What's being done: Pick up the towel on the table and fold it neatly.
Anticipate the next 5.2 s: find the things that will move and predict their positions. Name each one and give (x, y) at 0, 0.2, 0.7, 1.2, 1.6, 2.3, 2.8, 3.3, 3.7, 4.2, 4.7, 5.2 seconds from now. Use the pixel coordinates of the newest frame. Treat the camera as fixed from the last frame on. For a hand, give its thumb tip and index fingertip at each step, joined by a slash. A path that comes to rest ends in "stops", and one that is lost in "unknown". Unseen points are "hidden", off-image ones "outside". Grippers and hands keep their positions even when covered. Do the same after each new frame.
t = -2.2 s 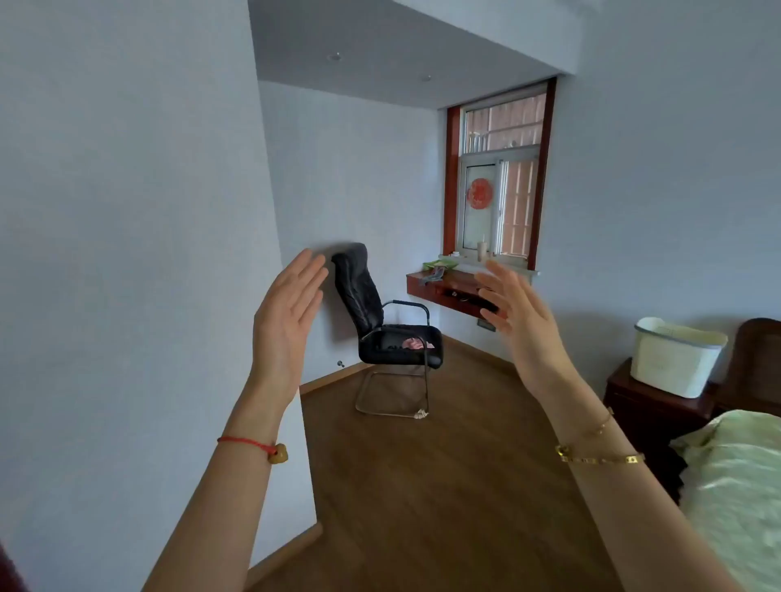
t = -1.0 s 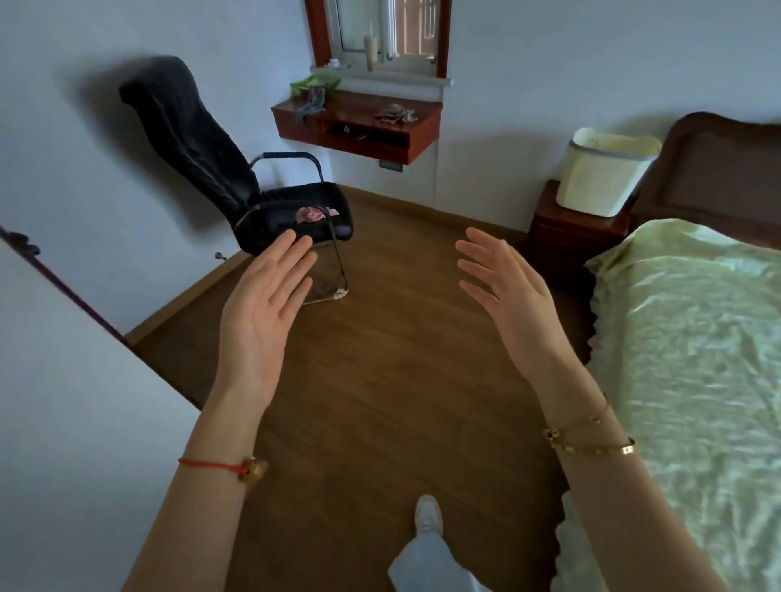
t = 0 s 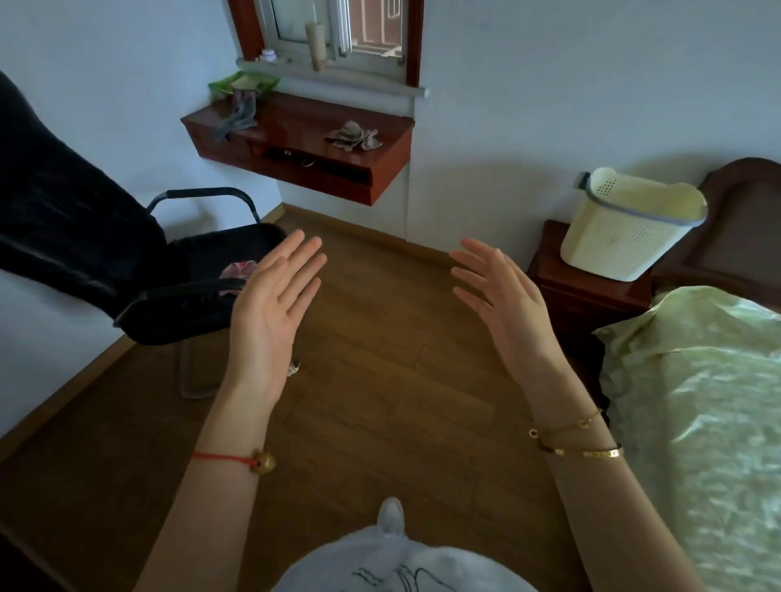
beige and red plaid towel: (353, 137) (353, 137) (353, 137) (353, 137) (353, 137) (349, 136) (353, 133) (351, 104) (340, 75) (341, 79) (343, 77) (346, 54)
left hand: (280, 260)/(302, 233) (312, 187)/(330, 173) (350, 97)/(359, 94) (331, 78)/(339, 77) (322, 67)/(322, 69) (324, 131)/(327, 123) (339, 136)/(333, 135) (324, 98)/(324, 99) (313, 45)/(314, 46) (329, 37)/(328, 30) (331, 50)/(322, 42) (338, 53)/(331, 47)
right hand: (491, 251)/(462, 242) (482, 195)/(459, 193) (463, 98)/(448, 104) (419, 68)/(408, 72) (382, 73)/(375, 77) (364, 141)/(356, 131) (353, 106)/(354, 105) (357, 68)/(359, 68) (363, 47)/(358, 43) (332, 39)/(331, 34) (331, 32)/(330, 30) outside

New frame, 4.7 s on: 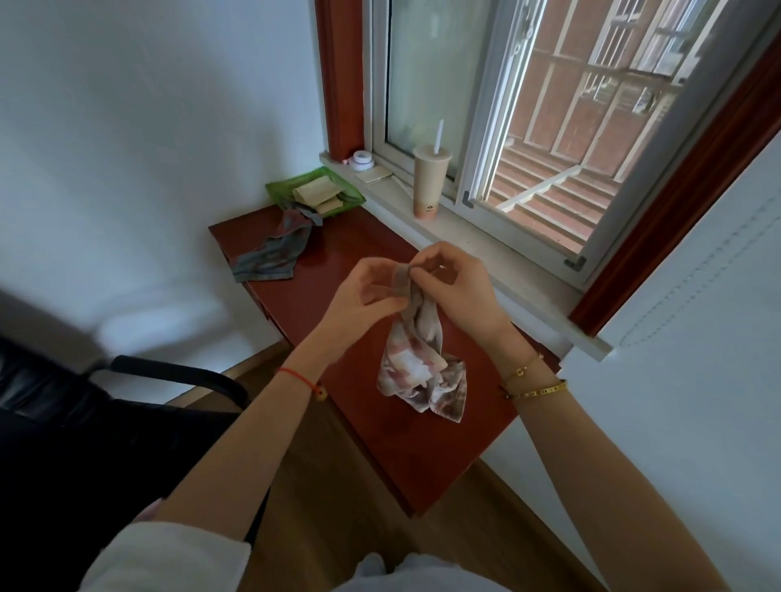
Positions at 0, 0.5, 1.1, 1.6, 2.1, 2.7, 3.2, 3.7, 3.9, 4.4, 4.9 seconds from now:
beige and red plaid towel: (419, 352) (443, 315) (467, 327) (477, 322) (453, 311) (426, 336) (423, 379) (418, 396) (418, 398) (417, 405) (414, 373)
left hand: (403, 305)/(394, 273) (416, 320)/(407, 301) (453, 306)/(458, 263) (392, 265)/(392, 254) (340, 200)/(362, 176) (383, 235)/(384, 229) (380, 353)/(384, 346) (376, 453)/(384, 446) (379, 437)/(383, 429) (360, 355)/(362, 347) (365, 320)/(361, 319)
right hand: (416, 274)/(414, 269) (462, 217)/(452, 201) (502, 179)/(476, 167) (589, 173)/(579, 155) (659, 192)/(659, 169) (507, 234)/(505, 221) (493, 362)/(488, 357) (491, 448)/(480, 443) (482, 427)/(481, 427) (467, 350)/(461, 344) (471, 326)/(465, 325)

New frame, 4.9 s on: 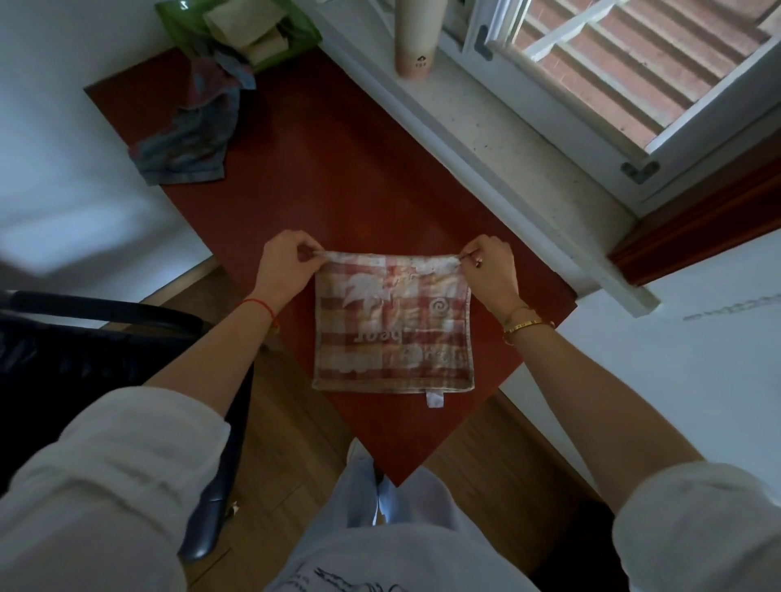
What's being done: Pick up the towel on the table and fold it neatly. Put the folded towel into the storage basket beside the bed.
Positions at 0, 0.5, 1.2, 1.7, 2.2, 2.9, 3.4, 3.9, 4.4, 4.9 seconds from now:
beige and red plaid towel: (393, 323) (394, 359) (387, 365) (380, 366) (391, 336) (406, 367) (403, 384) (404, 386) (413, 377) (478, 442)
left hand: (325, 255)/(319, 253) (315, 388)/(314, 380) (324, 383)/(309, 380) (324, 361)/(317, 358) (352, 313)/(356, 292) (381, 323)/(382, 307) (371, 429)/(385, 419) (381, 360)/(380, 330) (391, 361)/(389, 346) (459, 414)/(458, 389)
right hand: (470, 261)/(463, 258) (472, 387)/(470, 385) (364, 328)/(359, 322) (337, 320)/(335, 318) (441, 300)/(442, 285) (445, 311)/(446, 305) (441, 420)/(431, 407) (431, 356)/(435, 339) (441, 354)/(443, 337) (523, 441)/(528, 431)

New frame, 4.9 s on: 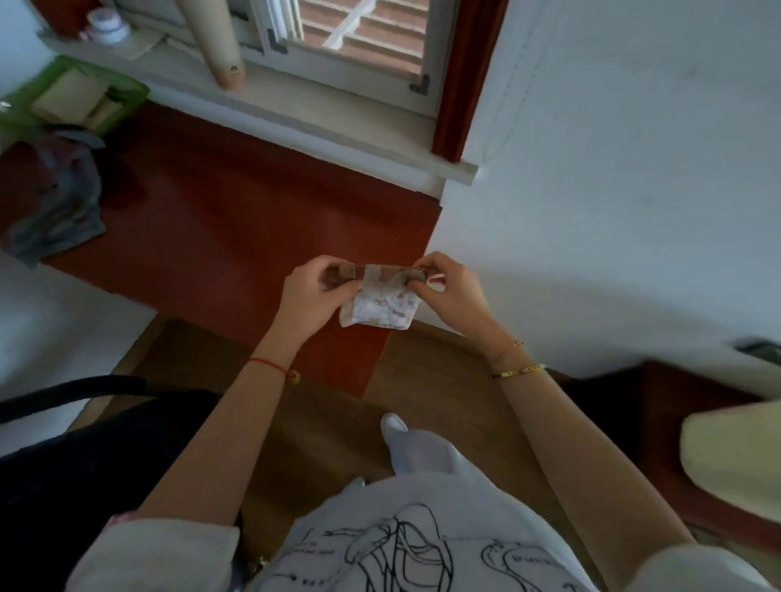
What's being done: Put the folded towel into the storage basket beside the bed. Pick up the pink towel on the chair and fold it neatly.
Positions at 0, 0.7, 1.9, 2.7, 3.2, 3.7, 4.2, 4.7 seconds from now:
beige and red plaid towel: (381, 297) outside outside outside (728, 460) outside hidden hidden
left hand: (358, 285)/(352, 270) (696, 574)/(688, 543) outside (777, 446)/(755, 428) (726, 444)/(711, 425) outside outside outside
right hand: (412, 282)/(412, 273) outside outside outside (751, 462)/(744, 456) outside outside outside

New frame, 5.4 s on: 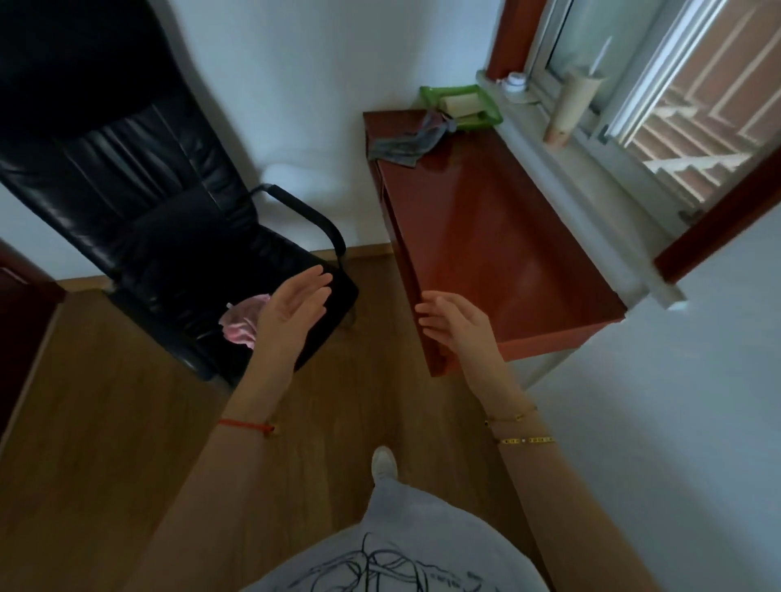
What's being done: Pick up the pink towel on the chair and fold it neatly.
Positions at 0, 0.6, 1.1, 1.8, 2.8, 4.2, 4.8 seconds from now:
pink floral towel: (244, 321) (244, 321) (244, 321) (253, 324) (205, 245) (440, 195) (492, 235)
left hand: (327, 290)/(326, 269) (201, 240)/(198, 226) (189, 269)/(188, 264) (227, 315)/(219, 318) (178, 214)/(183, 215) (399, 148)/(404, 146) (467, 181)/(472, 181)
right hand: (437, 301)/(422, 298) (305, 221)/(296, 221) (263, 257)/(259, 258) (259, 306)/(268, 300) (224, 248)/(226, 247) (502, 200)/(499, 192) (551, 222)/(549, 222)

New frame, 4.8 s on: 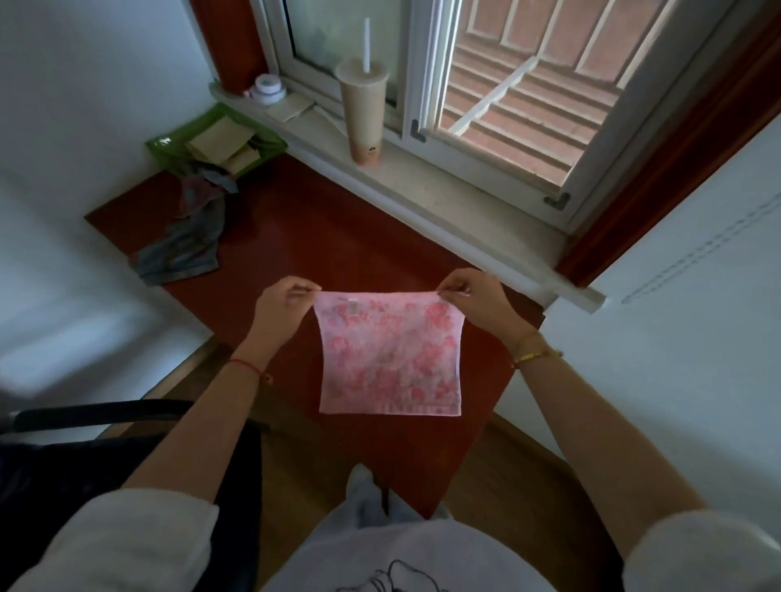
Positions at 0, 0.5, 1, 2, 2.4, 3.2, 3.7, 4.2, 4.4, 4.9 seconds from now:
pink floral towel: (390, 353) (390, 369) (392, 375) (387, 375) (368, 322) (390, 373) (392, 388) (391, 392) stops
left hand: (313, 296)/(318, 292) (318, 365)/(322, 362) (322, 413)/(327, 406) (326, 381)/(320, 377) (327, 296)/(328, 289) (364, 320)/(369, 313) (361, 399)/(364, 398) (359, 399)/(363, 403) (362, 365)/(366, 359) (365, 365)/(368, 359)
right hand: (442, 293)/(439, 294) (443, 366)/(440, 365) (443, 403)/(441, 404) (341, 330)/(344, 328) (394, 279)/(394, 273) (431, 324)/(435, 321) (423, 400)/(423, 395) (416, 415)/(408, 410) (420, 385)/(415, 383) (430, 368)/(427, 365)

